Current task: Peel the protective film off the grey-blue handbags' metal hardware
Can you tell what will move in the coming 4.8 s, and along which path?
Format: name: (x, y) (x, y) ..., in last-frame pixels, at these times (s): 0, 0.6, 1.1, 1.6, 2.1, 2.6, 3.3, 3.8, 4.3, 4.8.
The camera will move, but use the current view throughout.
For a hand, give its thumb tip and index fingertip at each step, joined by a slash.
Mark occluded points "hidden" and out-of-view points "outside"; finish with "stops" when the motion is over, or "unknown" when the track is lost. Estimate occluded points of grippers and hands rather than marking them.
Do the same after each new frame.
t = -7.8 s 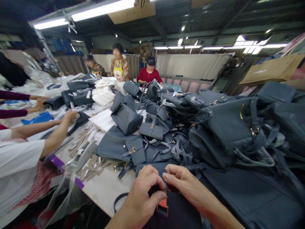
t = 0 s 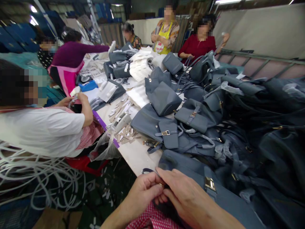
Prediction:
grey-blue handbag with gold clasp: (200, 190) (198, 186) (198, 184) (199, 183) (199, 184) (199, 184) (201, 182) (200, 184) (198, 184) (197, 184)
left hand: (163, 184)/(162, 188) (157, 183)/(158, 182) (157, 182)/(161, 185) (158, 182)/(162, 189) (160, 180)/(161, 187) (166, 174)/(165, 177) (168, 167)/(163, 175) (169, 168)/(163, 175) (165, 174)/(162, 180) (161, 171)/(161, 173)
right hand: (171, 186)/(158, 174) (164, 179)/(170, 193) (165, 181)/(165, 192) (166, 181)/(168, 191) (166, 180)/(169, 192) (167, 178)/(170, 191) (171, 174)/(173, 187) (170, 173)/(171, 185) (170, 170)/(174, 182) (169, 170)/(172, 181)

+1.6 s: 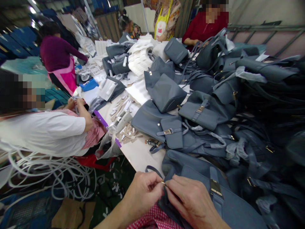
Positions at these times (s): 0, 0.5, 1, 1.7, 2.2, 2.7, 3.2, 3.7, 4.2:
left hand: (159, 188)/(164, 195) (162, 185)/(162, 193) (167, 179)/(167, 181) (170, 172)/(165, 179) (171, 173)/(165, 179) (167, 178)/(163, 184) (163, 175)/(163, 177) (163, 172)/(164, 171) (162, 171)/(170, 171)
right hand: (168, 187)/(171, 197) (168, 186)/(171, 198) (169, 183)/(173, 197) (172, 180)/(175, 193) (173, 177)/(173, 190) (172, 174)/(177, 188) (171, 174)/(175, 186) stops

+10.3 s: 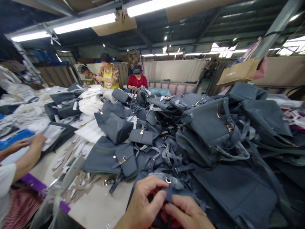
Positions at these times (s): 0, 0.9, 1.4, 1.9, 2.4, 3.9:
left hand: (163, 192)/(169, 191) (162, 206)/(159, 197) (165, 209)/(167, 199) (162, 199)/(165, 197) (161, 202)/(163, 199) (160, 195)/(161, 205)

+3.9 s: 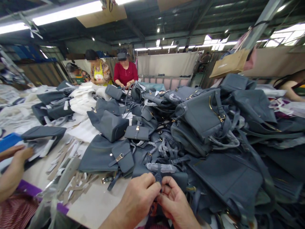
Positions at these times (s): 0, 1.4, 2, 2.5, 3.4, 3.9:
grey-blue handbag with gold clasp: (160, 197) (159, 198) (152, 191) (153, 177) stops
left hand: (156, 188)/(157, 197) (154, 200)/(157, 196) (162, 194)/(160, 198) (151, 178)/(151, 179) (156, 173)/(153, 175) (155, 173)/(151, 176)

